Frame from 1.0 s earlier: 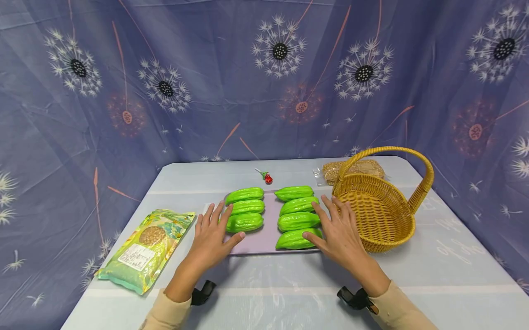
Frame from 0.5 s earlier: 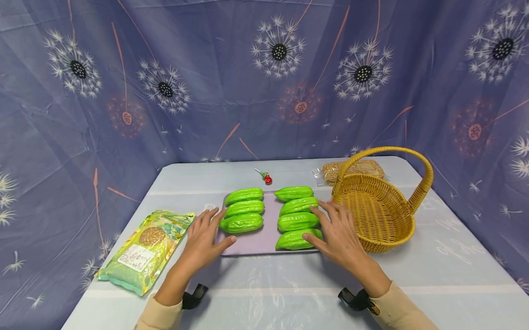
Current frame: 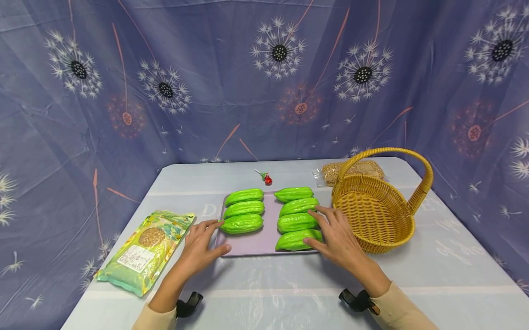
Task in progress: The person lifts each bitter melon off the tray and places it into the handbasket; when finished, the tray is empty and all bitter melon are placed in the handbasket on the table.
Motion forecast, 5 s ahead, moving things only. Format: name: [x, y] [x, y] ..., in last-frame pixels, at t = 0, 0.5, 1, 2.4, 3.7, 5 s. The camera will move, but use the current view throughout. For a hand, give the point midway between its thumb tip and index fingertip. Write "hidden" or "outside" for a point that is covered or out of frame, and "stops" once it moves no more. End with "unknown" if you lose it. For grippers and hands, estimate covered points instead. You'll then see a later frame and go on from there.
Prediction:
green bitter melon: [298, 240] [298, 240] [298, 240] [297, 240] [329, 213] [370, 182]
right hand: [308, 228] [307, 232] [306, 233] [303, 243] [339, 214] [380, 181]

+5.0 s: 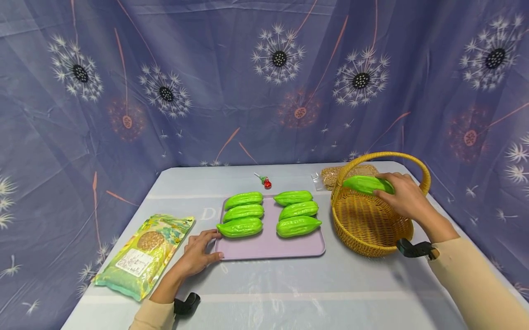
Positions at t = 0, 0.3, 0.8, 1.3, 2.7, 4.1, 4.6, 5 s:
green bitter melon: [369, 185] [366, 184] [363, 191] [361, 195] stops
right hand: [379, 184] [375, 183] [372, 189] [371, 194] [365, 196] [361, 185] [356, 195] [342, 205]

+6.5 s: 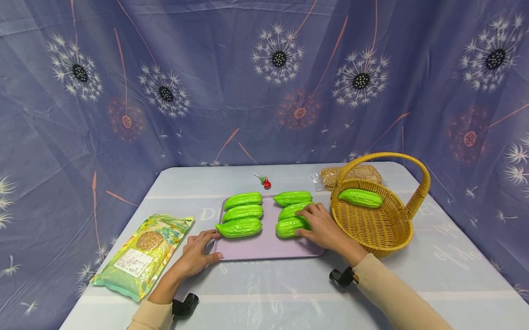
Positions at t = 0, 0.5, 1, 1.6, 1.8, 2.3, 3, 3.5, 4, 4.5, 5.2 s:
green bitter melon: [297, 227] [297, 227] [297, 231] [296, 235] [296, 231] [310, 216] [341, 204] [357, 200] [366, 198] [363, 194] [361, 195]
right hand: [296, 225] [294, 226] [297, 232] [297, 235] [298, 232] [312, 219] [345, 207] [362, 203] [371, 198] [369, 192] [364, 193]

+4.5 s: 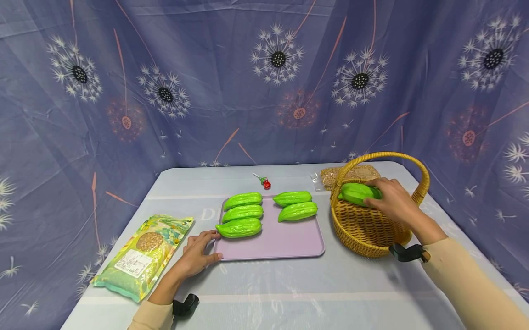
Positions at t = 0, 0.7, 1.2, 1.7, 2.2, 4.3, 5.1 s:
green bitter melon: [363, 193] [360, 195] [358, 198] [358, 207] stops
right hand: [368, 192] [363, 193] [360, 198] [359, 206] [357, 208] [352, 200] [327, 213]

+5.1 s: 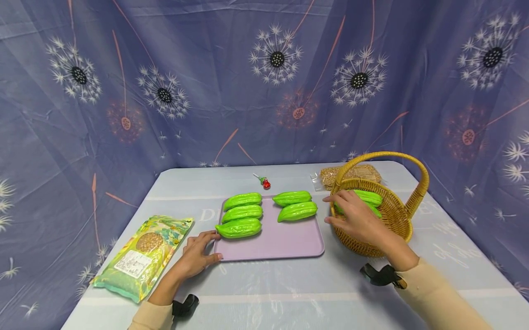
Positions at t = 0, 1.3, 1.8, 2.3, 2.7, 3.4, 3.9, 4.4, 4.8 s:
right hand: [327, 212] [299, 220] [297, 215] [297, 213] [297, 213] [297, 216] [296, 217] [300, 214] [315, 211]

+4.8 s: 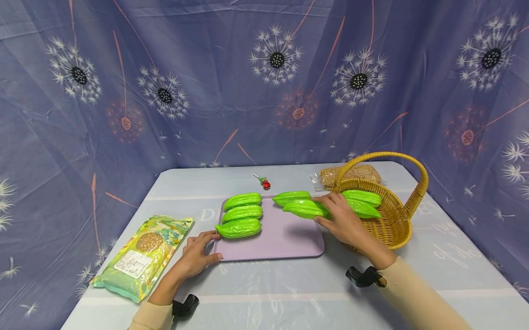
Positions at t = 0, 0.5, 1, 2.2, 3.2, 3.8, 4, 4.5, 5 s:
green bitter melon: [307, 209] [328, 207] [346, 207] [359, 217] stops
right hand: [315, 211] [337, 210] [355, 211] [369, 217] [368, 222] [367, 221] [368, 220] [362, 216] [351, 215]

